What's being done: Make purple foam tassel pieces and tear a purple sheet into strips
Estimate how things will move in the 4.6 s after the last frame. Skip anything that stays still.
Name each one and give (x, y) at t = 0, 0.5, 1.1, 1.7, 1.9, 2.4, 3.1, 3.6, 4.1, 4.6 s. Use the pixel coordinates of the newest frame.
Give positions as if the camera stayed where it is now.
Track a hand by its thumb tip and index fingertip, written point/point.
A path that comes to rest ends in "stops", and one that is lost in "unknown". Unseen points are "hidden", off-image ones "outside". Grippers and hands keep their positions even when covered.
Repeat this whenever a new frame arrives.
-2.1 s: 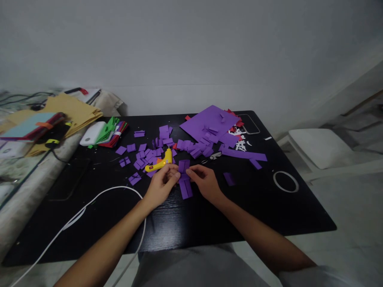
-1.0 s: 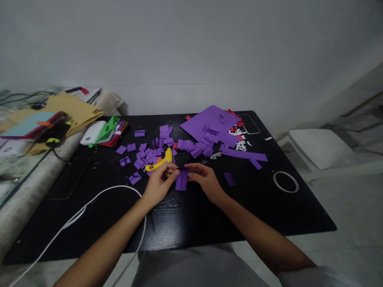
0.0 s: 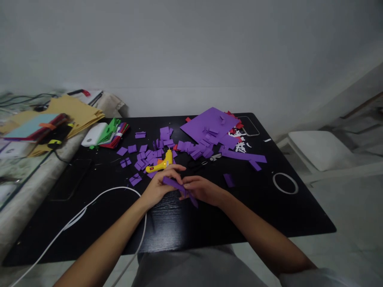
notched purple foam strip: (181, 190) (195, 174) (205, 127) (231, 106) (242, 104) (218, 115) (215, 116) (205, 122) (203, 124) (202, 125)
black-handled scissors: (209, 160) (209, 160) (210, 162) (191, 155) (184, 138) (164, 120) (171, 134) (178, 137) stops
left hand: (181, 185)/(181, 185) (185, 178)/(188, 178) (199, 171)/(200, 166) (180, 170)/(173, 163) (183, 153)/(172, 151) (166, 146)/(152, 136) (165, 148)/(157, 140) (168, 150)/(162, 142) (167, 151)/(162, 144) (162, 150)/(161, 146)
right hand: (184, 187)/(181, 187) (198, 174)/(195, 176) (203, 129)/(203, 128) (231, 103)/(226, 109) (240, 101)/(235, 108) (216, 113)/(214, 117) (214, 116)/(212, 120) (205, 125)/(205, 125) (204, 126)/(204, 130) (205, 127)/(202, 128)

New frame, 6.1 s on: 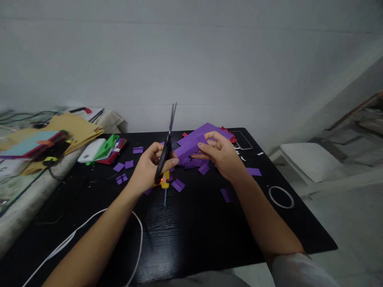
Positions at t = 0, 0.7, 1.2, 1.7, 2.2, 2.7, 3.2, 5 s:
notched purple foam strip: (189, 147) (181, 154) (182, 154) (208, 129) (197, 136) (198, 137) (197, 137) (199, 143)
black-handled scissors: (168, 143) (150, 140) (155, 138) (170, 146) (179, 153) (181, 153) (180, 153) (205, 192)
left hand: (183, 160)/(167, 157) (175, 155)/(154, 153) (171, 157)/(152, 152) (169, 164)/(160, 164) (176, 166)/(165, 166) (173, 166)/(164, 167) (171, 166)/(165, 171) (191, 202)/(191, 198)
right hand: (197, 143)/(203, 141) (186, 157)/(189, 143) (188, 155)/(192, 149) (209, 134)/(212, 131) (201, 140)/(202, 137) (201, 141)/(201, 137) (201, 141)/(202, 137) (198, 144)/(198, 133)

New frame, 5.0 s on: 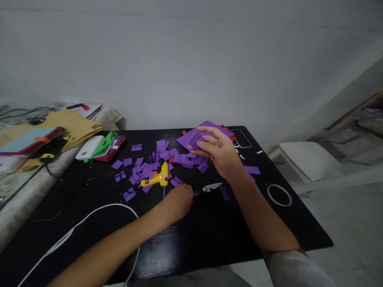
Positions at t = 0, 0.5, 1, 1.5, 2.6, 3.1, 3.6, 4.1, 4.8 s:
notched purple foam strip: (198, 141) (195, 145) (194, 150) (196, 150) (182, 162) (181, 162) (186, 160) (183, 161) (183, 158)
yellow hot glue gun: (160, 177) (160, 177) (160, 177) (162, 175) (163, 160) (160, 153) (155, 145) stops
left hand: (190, 200)/(189, 196) (192, 204)/(190, 206) (186, 194)/(190, 196) (154, 183)/(159, 172) (155, 169)/(157, 158) (158, 162)/(155, 151) (158, 152)/(156, 152) stops
right hand: (197, 142)/(197, 130) (193, 145)/(194, 137) (189, 147)/(195, 144) (191, 145)/(196, 140) (177, 164)/(173, 154) (178, 168)/(171, 153) (181, 162)/(178, 148) (180, 163)/(173, 147) (181, 159)/(175, 144)

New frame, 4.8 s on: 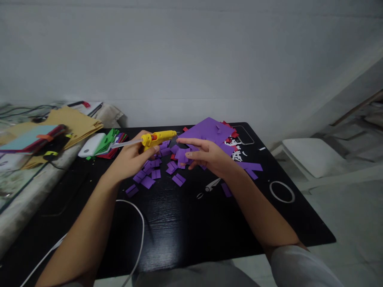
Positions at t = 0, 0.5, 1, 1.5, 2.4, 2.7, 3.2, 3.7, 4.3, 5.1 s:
notched purple foam strip: (184, 155) (191, 149) (185, 152) (185, 153) (191, 147) (190, 146) (189, 146) (188, 147) (187, 146) (190, 141)
yellow hot glue gun: (156, 139) (140, 126) (151, 133) (150, 132) (145, 139) (148, 141) (146, 142) (147, 143) stops
left hand: (161, 147)/(159, 147) (148, 132)/(149, 134) (157, 140)/(155, 144) (156, 139)/(154, 144) (152, 146)/(152, 148) (155, 148)/(158, 146) (155, 151)/(157, 151) (156, 153)/(149, 162) (157, 152)/(146, 166) (157, 155)/(154, 159)
right hand: (183, 156)/(176, 140) (188, 149)/(186, 130) (185, 156)/(179, 134) (184, 154)/(180, 137) (188, 149)/(188, 137) (189, 149)/(200, 140) (190, 149)/(195, 143) (190, 147)/(193, 140) (188, 148)/(191, 140) (193, 144)/(192, 134)

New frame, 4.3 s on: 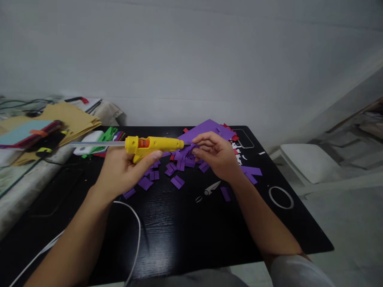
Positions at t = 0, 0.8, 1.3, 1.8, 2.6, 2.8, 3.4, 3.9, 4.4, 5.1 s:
notched purple foam strip: (189, 148) (193, 143) (193, 142) (188, 146) (176, 155) (176, 154) (178, 156) (178, 157) (177, 160) (187, 155)
yellow hot glue gun: (151, 146) (152, 148) (147, 142) (142, 135) (153, 140) (153, 140) (160, 144) (165, 148) (168, 150) (151, 139)
left hand: (158, 154)/(145, 167) (158, 156)/(155, 160) unknown
right hand: (191, 150)/(193, 142) (196, 146)/(194, 136) (197, 145)/(196, 135) (191, 151)/(189, 139) (176, 159)/(179, 154) (174, 161)/(177, 154) (175, 159)/(178, 157) (176, 162)/(178, 160) (175, 163)/(179, 161) (186, 152)/(191, 145)

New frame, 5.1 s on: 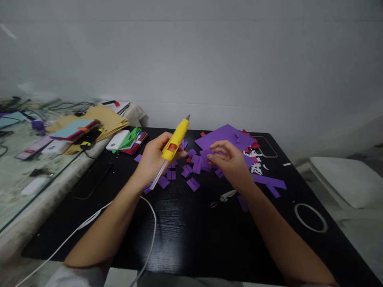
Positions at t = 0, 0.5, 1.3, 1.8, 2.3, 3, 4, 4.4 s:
notched purple foam strip: (207, 158) (211, 157) (212, 149) (211, 148) (212, 148) (212, 145) (223, 139) (222, 140)
yellow hot glue gun: (175, 140) (177, 145) (171, 139) (177, 144) (176, 143) (180, 148) (179, 152) (193, 192)
left hand: (187, 153)/(180, 147) (189, 157)/(185, 149) (179, 146)/(175, 146) (181, 149)/(175, 158) (180, 150)/(171, 162) (185, 154)/(180, 159) (179, 160)/(177, 157) (183, 196)/(189, 189)
right hand: (207, 155)/(211, 149) (205, 157)/(210, 152) (214, 148)/(215, 145) (214, 149)/(215, 145) (214, 149)/(215, 144) (215, 148)/(216, 143) (226, 141)/(226, 136) (228, 139)/(226, 138)

